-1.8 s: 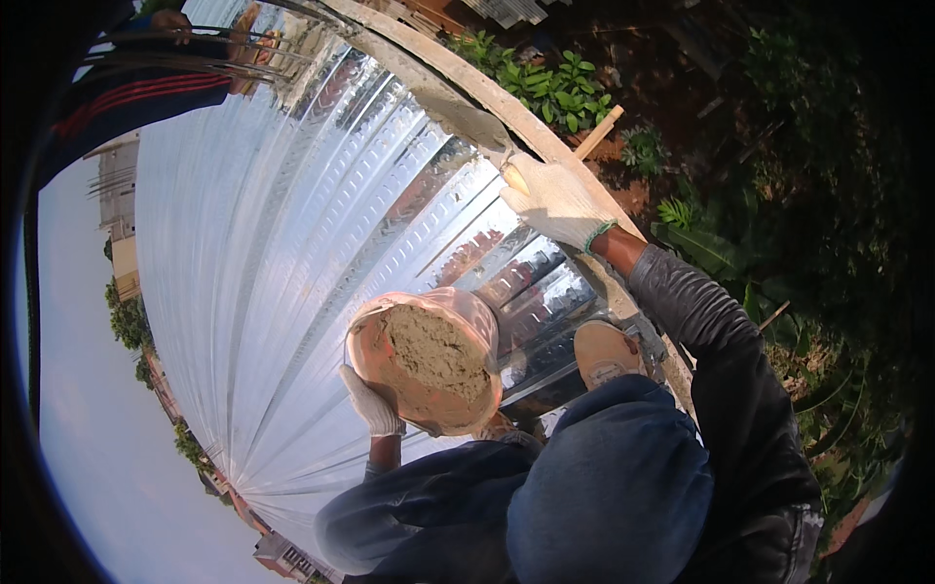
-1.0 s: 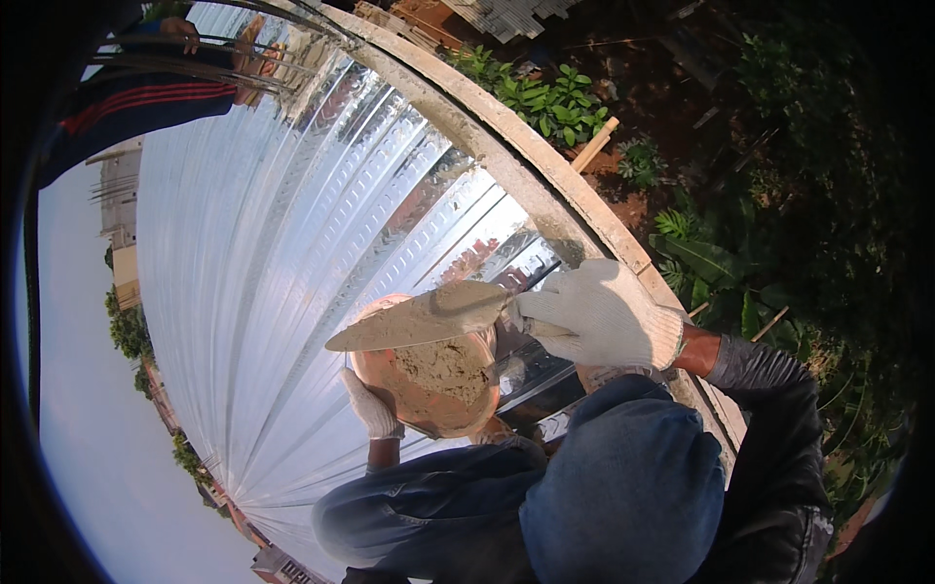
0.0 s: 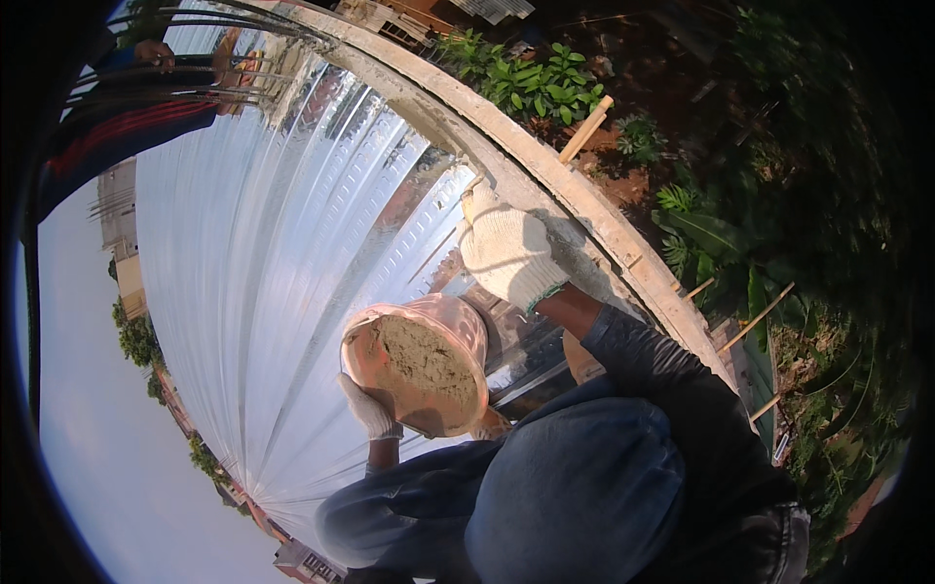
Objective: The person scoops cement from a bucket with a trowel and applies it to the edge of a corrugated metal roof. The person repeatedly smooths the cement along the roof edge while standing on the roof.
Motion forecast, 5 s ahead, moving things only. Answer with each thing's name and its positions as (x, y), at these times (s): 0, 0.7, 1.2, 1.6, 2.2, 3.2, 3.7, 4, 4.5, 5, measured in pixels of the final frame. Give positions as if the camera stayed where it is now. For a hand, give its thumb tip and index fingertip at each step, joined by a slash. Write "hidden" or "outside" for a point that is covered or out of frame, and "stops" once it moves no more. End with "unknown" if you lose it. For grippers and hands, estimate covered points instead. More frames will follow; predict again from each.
pointed metal trowel: (449, 145) (474, 222) (508, 139) (473, 202) (446, 151) (442, 150) (429, 127) (421, 159) (419, 147) (416, 146)
right hand: (467, 233)/(474, 213) (543, 256)/(536, 233) (559, 193)/(560, 172) (537, 218)/(532, 201) (482, 229)/(487, 210) (450, 228)/(459, 204) (452, 183)/(459, 166) (424, 195)/(432, 178) (426, 189)/(436, 178) (452, 219)/(451, 198)

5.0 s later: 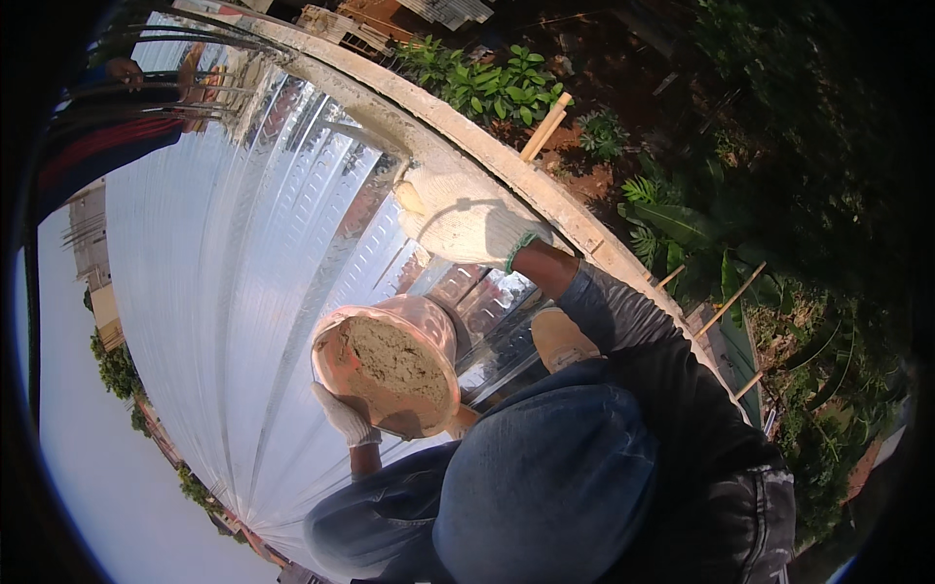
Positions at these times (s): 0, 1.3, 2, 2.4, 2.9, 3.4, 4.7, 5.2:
pointed metal trowel: (378, 145) (519, 211) (491, 184) (469, 232) (427, 181) (547, 241) (596, 197) (559, 141)
right hand: (415, 215)/(415, 195) (548, 269)/(556, 258) (557, 170)/(542, 160) (537, 209)/(524, 200) (495, 170)/(487, 162) (609, 284)/(612, 263) (662, 213)/(657, 200) (615, 149)/(615, 136)

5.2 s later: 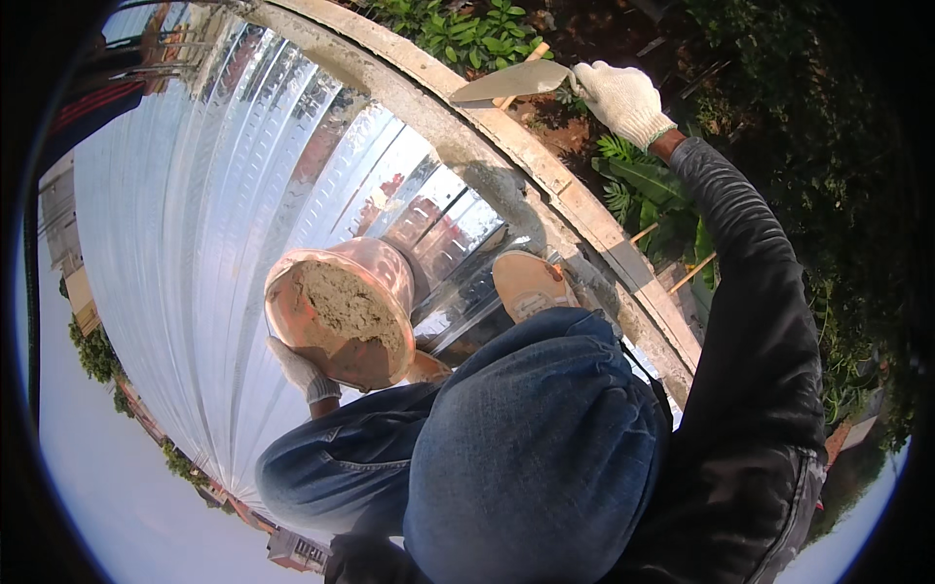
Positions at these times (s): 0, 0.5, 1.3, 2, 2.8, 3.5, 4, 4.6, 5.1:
pointed metal trowel: (526, 80) (467, 101) outside (435, 14) (598, 74) (595, 195) (541, 202) (513, 174) (563, 171)
left hand: (267, 340)/(285, 323) (269, 336)/(289, 324) (267, 340)/(282, 327) (265, 344)/(280, 334) (265, 330)/(282, 318) (252, 303)/(270, 301) (251, 299)/(268, 300) (252, 296)/(269, 294) (254, 292)/(271, 291)
right hand: (587, 91)/(587, 78) (540, 119)/(542, 102) (483, 49)/(502, 44) (442, 62)/(453, 68) (586, 140)/(603, 136) (601, 279)/(613, 260) (545, 275)/(557, 259) (522, 246)/(538, 234) (546, 267)/(557, 252)

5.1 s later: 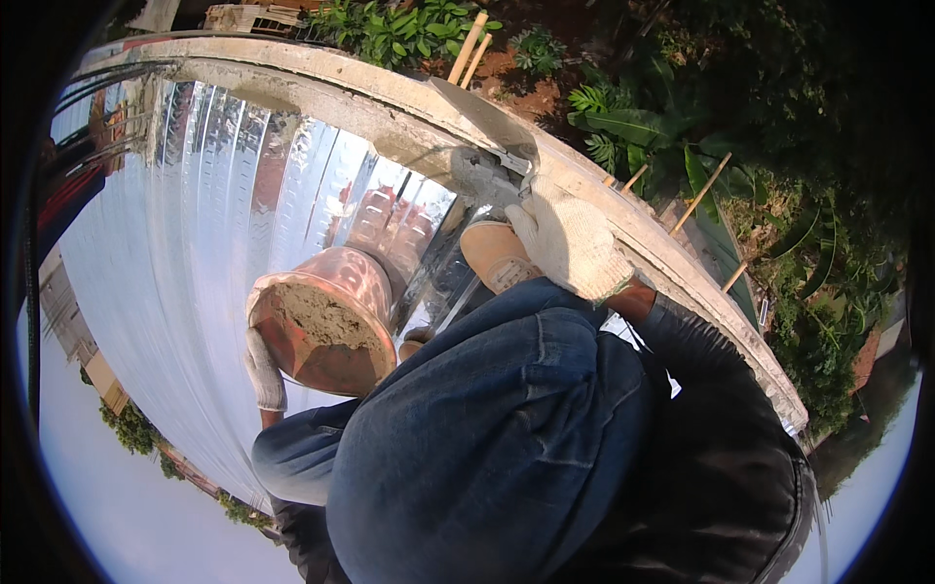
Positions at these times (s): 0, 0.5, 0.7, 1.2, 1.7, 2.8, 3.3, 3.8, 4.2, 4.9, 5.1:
pink plastic cement bucket: (323, 321) (325, 320) (323, 320) (318, 315) (315, 312) (313, 317) (346, 315) (348, 312) (347, 320) stops
pointed metal trowel: (500, 130) (538, 178) (538, 198) (583, 195) (616, 266) (629, 264) (598, 246) (532, 197) (537, 190) (541, 181) (540, 180)
left hand: (247, 332)/(265, 327) (252, 331)/(269, 326) (252, 333)/(270, 328) (251, 327)/(269, 325) (252, 319)/(270, 319) (252, 315)/(271, 318) (276, 323)/(285, 327) (274, 326)/(289, 327) (272, 332)/(288, 328) stops
right hand: (508, 233)/(519, 214) (572, 245)/(585, 224) (593, 248)/(605, 227) (607, 272)/(622, 251) (631, 315)/(648, 311) (644, 324)/(657, 323) (604, 286)/(612, 272) (587, 271)/(593, 257) (577, 264)/(582, 250) (567, 255)/(571, 240) (571, 267)/(572, 251)

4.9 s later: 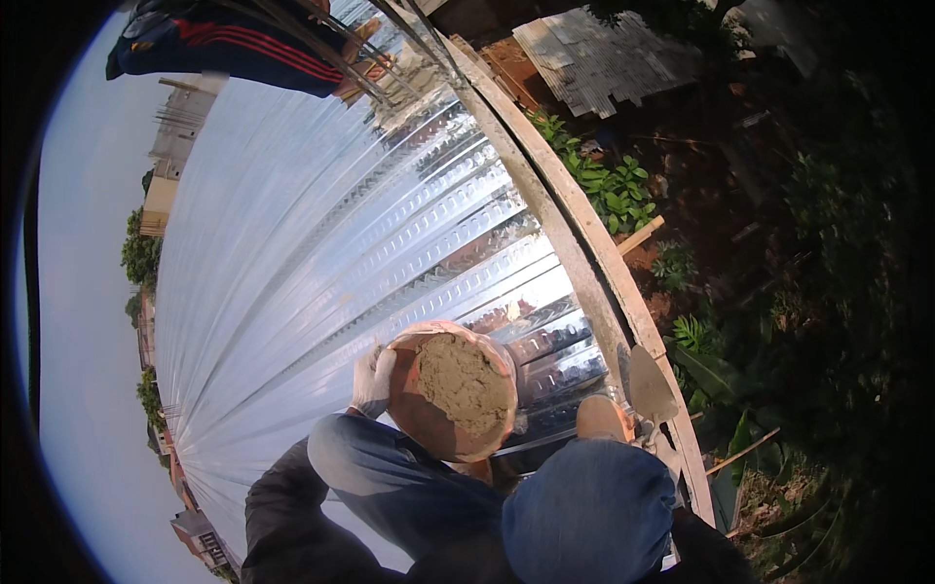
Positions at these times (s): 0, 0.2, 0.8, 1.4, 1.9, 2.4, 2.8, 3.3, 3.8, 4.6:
pink plastic cement bucket: (451, 391) (450, 394) (430, 393) (428, 395) (447, 388) (493, 378) (493, 380) (498, 379) (497, 384) (446, 379)
pointed metal trowel: (652, 391) (651, 390) (643, 396) (643, 397) (615, 384) (532, 353) (522, 349) (536, 401) (558, 400) (521, 312)
left hand: (389, 352)/(396, 356) (389, 354)/(398, 352) (376, 354)/(386, 353) (370, 352)/(373, 364) (381, 338)/(391, 353) (448, 312)/(452, 328) (453, 305)/(454, 325) (452, 306)/(456, 321) (462, 310)/(459, 326) (383, 326)/(389, 338)
right hand: (636, 453)/(642, 444) (633, 462)/(639, 452) (624, 458)/(632, 464) (625, 453)/(628, 458) (624, 444)/(634, 423) (588, 406)/(609, 384) (582, 416)/(574, 394) (576, 459)/(586, 441) (612, 443)/(629, 421) (596, 384)/(588, 356)

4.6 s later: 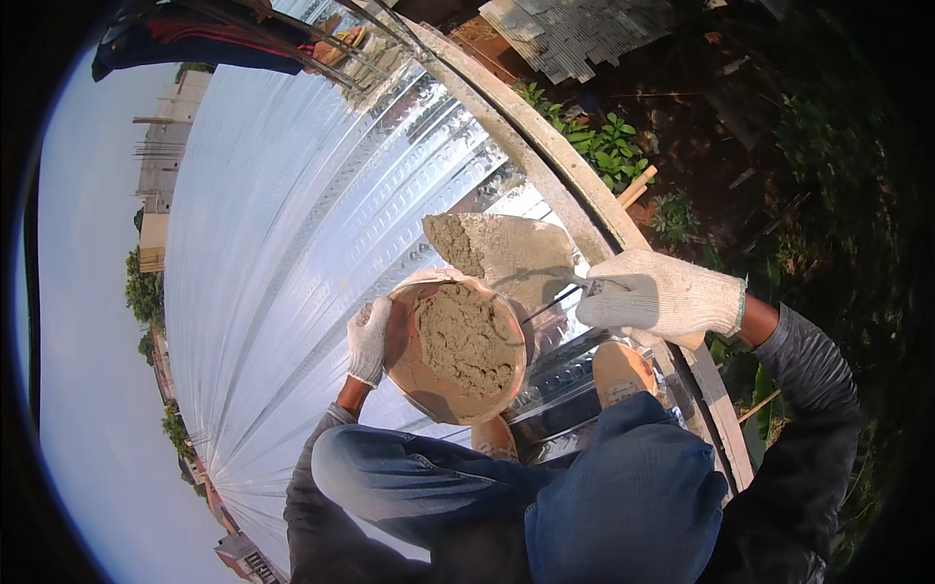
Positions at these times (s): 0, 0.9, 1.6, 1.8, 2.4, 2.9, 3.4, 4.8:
pink plastic cement bucket: (454, 346) (468, 363) (473, 360) (472, 362) (470, 367) (451, 360) (484, 328) (334, 197)
pointed metal trowel: (514, 254) (430, 63) (427, 51) (423, 58) (439, 70) (569, 182) (702, 185) (756, 222)
left hand: (383, 300)/(391, 312) (397, 328)/(394, 345) (405, 326)/(402, 342) (404, 327)/(400, 342) (400, 327)/(397, 344) (385, 310)/(391, 325) (451, 274)/(433, 285) (301, 225)/(306, 217)
right hand: (605, 318)/(593, 293) (429, 99)/(438, 97) (439, 83)/(446, 81) (444, 82)/(450, 79) (436, 112)/(444, 110) (563, 259)/(577, 260) (687, 254)/(696, 253) (683, 272)/(695, 271)

